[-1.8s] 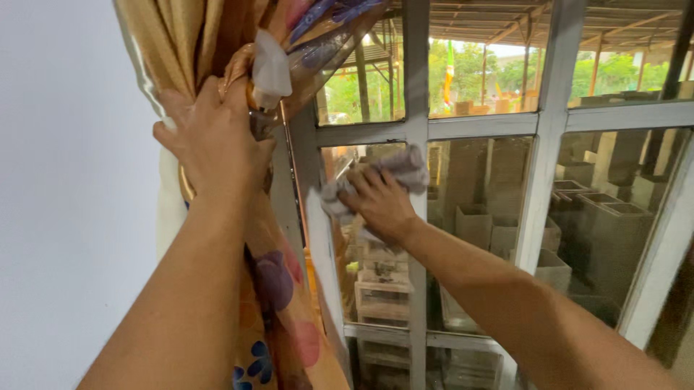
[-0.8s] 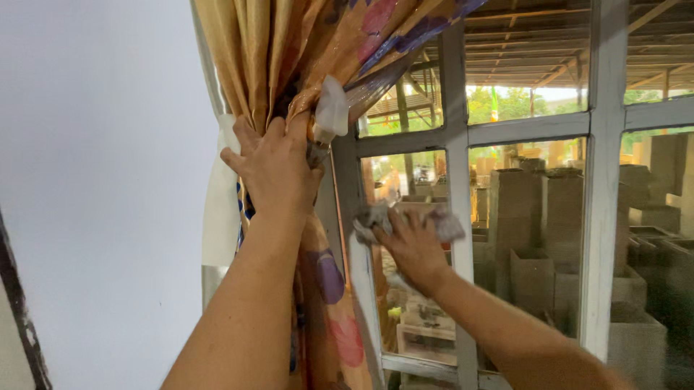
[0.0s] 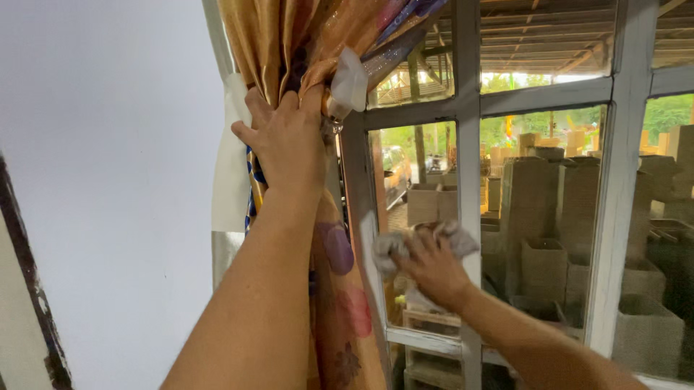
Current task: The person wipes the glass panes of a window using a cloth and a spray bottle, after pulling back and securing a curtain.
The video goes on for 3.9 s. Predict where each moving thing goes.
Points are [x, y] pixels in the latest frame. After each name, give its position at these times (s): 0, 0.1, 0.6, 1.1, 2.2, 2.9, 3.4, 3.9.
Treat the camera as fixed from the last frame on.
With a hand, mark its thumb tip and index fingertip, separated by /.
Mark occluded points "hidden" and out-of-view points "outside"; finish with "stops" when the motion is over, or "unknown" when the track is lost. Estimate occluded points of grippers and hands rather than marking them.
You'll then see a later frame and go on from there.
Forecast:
grey cleaning cloth: [423, 247] [430, 302] [443, 157] [442, 251] [441, 154] [442, 229] [435, 296] [435, 149]
clear spray bottle: [338, 114] [337, 116] [332, 122] [331, 122] [341, 128] [329, 132] [334, 131] [339, 137]
gold floral curtain: [304, 108] [304, 110] [305, 127] [302, 137] [307, 123] [304, 118] [302, 107] [311, 87]
left hand: [301, 119]/[312, 90] [300, 127]/[313, 94] [320, 147]/[316, 90] [310, 144]/[313, 97] [315, 142]/[319, 101] [319, 158]/[315, 103] [318, 163]/[316, 110] [322, 164]/[319, 116]
right hand: [421, 273]/[387, 250] [434, 322]/[406, 301] [427, 179]/[413, 151] [438, 264]/[410, 243] [431, 182]/[411, 153] [443, 246]/[418, 224] [428, 321]/[408, 295] [426, 162]/[408, 139]

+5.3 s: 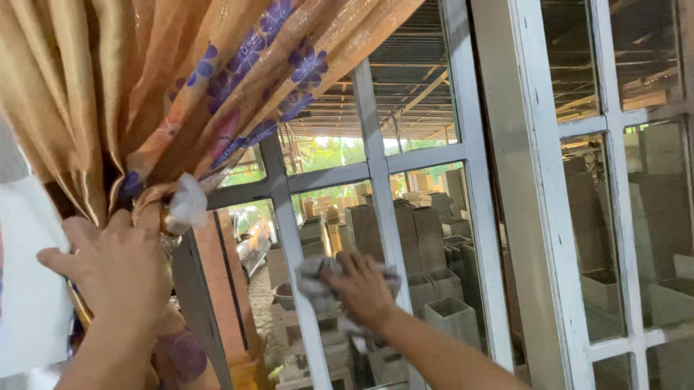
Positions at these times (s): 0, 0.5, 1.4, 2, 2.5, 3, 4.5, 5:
grey cleaning cloth: [342, 282] [361, 349] [372, 367] [348, 294] [357, 229] [393, 366] [443, 350] [420, 220]
clear spray bottle: [177, 225] [175, 225] [190, 238] [193, 243] [200, 246] [197, 256] [199, 259] [193, 255]
gold floral curtain: [136, 179] [128, 166] [148, 194] [143, 197] [151, 203] [153, 218] [144, 220] [145, 212]
left hand: [146, 260]/[146, 214] [136, 245]/[143, 215] [153, 254]/[162, 219] [157, 268]/[160, 236] [169, 272]/[170, 242] [163, 279]/[167, 242] [160, 281]/[162, 251] [165, 294]/[162, 256]
right hand: [346, 298]/[321, 271] [349, 360]/[339, 348] outside/[345, 372] [356, 328]/[329, 307] [360, 238]/[341, 220] [381, 376]/[368, 369] [436, 360]/[410, 335] [419, 211]/[398, 191]

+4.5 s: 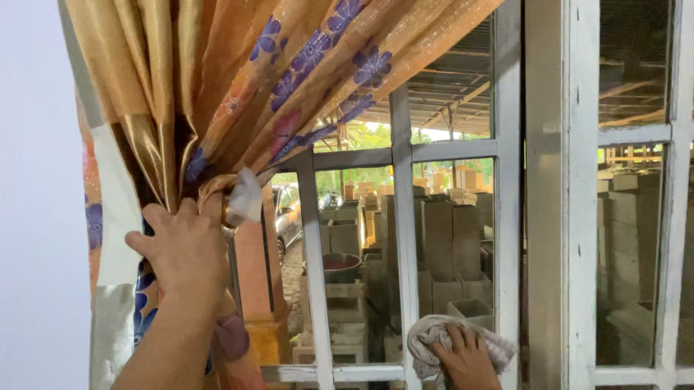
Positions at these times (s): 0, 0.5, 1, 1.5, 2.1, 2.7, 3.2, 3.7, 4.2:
grey cleaning cloth: [453, 343] [447, 214] [443, 224] [458, 334] [434, 233] [363, 253] [377, 318] [279, 269] [203, 318]
clear spray bottle: [236, 219] [232, 215] [235, 218] [239, 219] [254, 226] [254, 240] [253, 246] [226, 258] [138, 328]
gold floral curtain: [195, 179] [197, 172] [198, 180] [201, 184] [211, 178] [212, 202] [219, 187] [211, 187] [163, 234]
left hand: [203, 233]/[207, 208] [206, 244]/[206, 212] [205, 230]/[211, 212] [208, 225]/[214, 207] [228, 232]/[230, 215] [244, 248]/[227, 212] [243, 273]/[230, 219] [248, 265]/[225, 230] [130, 288]/[127, 283]
right hand: [444, 352]/[422, 323] [448, 204]/[430, 183] [450, 219]/[440, 192] [474, 370]/[437, 338] [425, 239]/[414, 216] [376, 259]/[357, 229] [375, 327]/[351, 308] [299, 256]/[292, 227] [142, 293]/[145, 280]

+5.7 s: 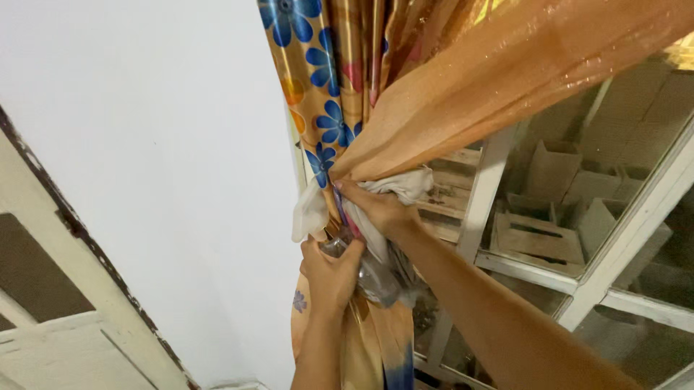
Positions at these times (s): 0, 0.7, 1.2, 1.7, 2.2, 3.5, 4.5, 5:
grey cleaning cloth: [385, 222] [382, 283] [383, 289] [380, 354] [380, 298] [370, 341] [412, 373] [411, 361]
clear spray bottle: [352, 258] [353, 335] [369, 348] [363, 338] [357, 333] [353, 329] [399, 364] outside
gold floral curtain: [347, 163] [352, 263] [347, 264] [336, 252] [326, 253] [322, 271] [323, 282] [323, 279]
left hand: [360, 236]/[330, 230] [355, 317]/[336, 288] [385, 330]/[383, 304] [376, 326]/[362, 295] [368, 309]/[341, 276] [353, 312]/[337, 278] [341, 300]/[335, 288] [336, 299]/[335, 284]
right hand: [346, 183]/[336, 186] [348, 260]/[339, 261] [364, 268]/[348, 263] [364, 271]/[350, 263] [356, 287]/[348, 279] [345, 290]/[355, 277] [413, 321]/[410, 312] [410, 367]/[414, 354]

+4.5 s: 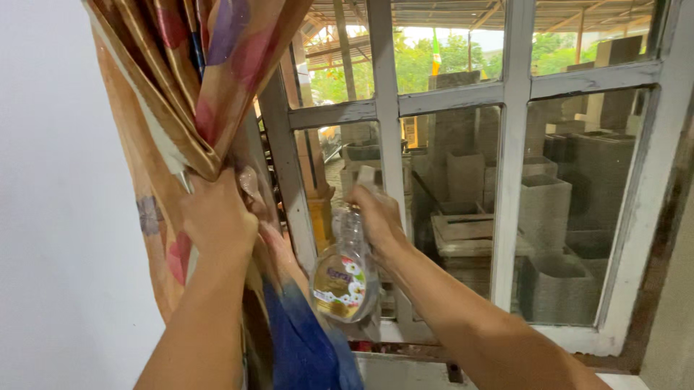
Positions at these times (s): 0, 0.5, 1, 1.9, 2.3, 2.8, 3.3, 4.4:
grey cleaning cloth: [367, 276] [361, 263] [399, 266] [547, 352] [587, 387] [411, 292] [303, 295] [330, 255]
clear spray bottle: [346, 271] [391, 322] [404, 311] [504, 302] [539, 326] [369, 280] [243, 255] [222, 248]
gold floral curtain: [211, 168] [213, 169] [222, 167] [272, 150] [280, 146] [259, 150] [204, 150] [196, 157]
left hand: [245, 198]/[233, 180] [239, 201]/[233, 179] [246, 192]/[244, 182] [300, 179]/[292, 169] [294, 176]/[289, 166] [281, 193]/[268, 176] [215, 178]/[231, 176] [235, 218]/[206, 187]
right hand: [347, 192]/[343, 195] [361, 266]/[364, 257] [403, 239]/[401, 237] [524, 213]/[521, 221] [559, 236]/[559, 249] [357, 194]/[361, 189] [226, 151]/[236, 179] [280, 164]/[310, 169]

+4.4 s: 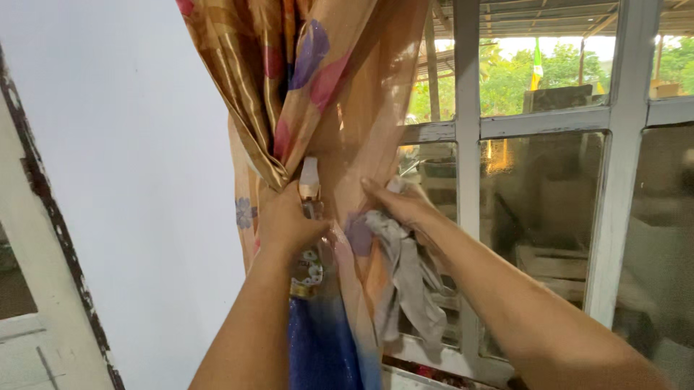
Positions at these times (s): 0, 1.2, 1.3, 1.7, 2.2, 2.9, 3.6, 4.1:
grey cleaning cloth: [407, 271] [416, 225] [423, 225] [418, 246] [423, 292] [405, 281] [401, 254] [413, 293]
clear spray bottle: [310, 249] [340, 253] [337, 244] [333, 254] [318, 267] [324, 259] [327, 226] [325, 228]
gold floral curtain: [298, 168] [305, 188] [298, 185] [301, 193] [292, 190] [296, 187] [299, 190] [296, 193]
left hand: [324, 224]/[303, 194] [340, 228]/[322, 202] [340, 226]/[320, 208] [335, 230]/[311, 212] [326, 243]/[303, 220] [327, 239]/[306, 219] [325, 239]/[307, 217] [319, 238]/[306, 219]
right hand: [368, 179]/[394, 185] [412, 159]/[443, 137] [407, 211]/[417, 165] [435, 260]/[407, 247] [430, 300]/[421, 292] [428, 297]/[403, 290] [416, 279]/[381, 251] [424, 315]/[387, 288]

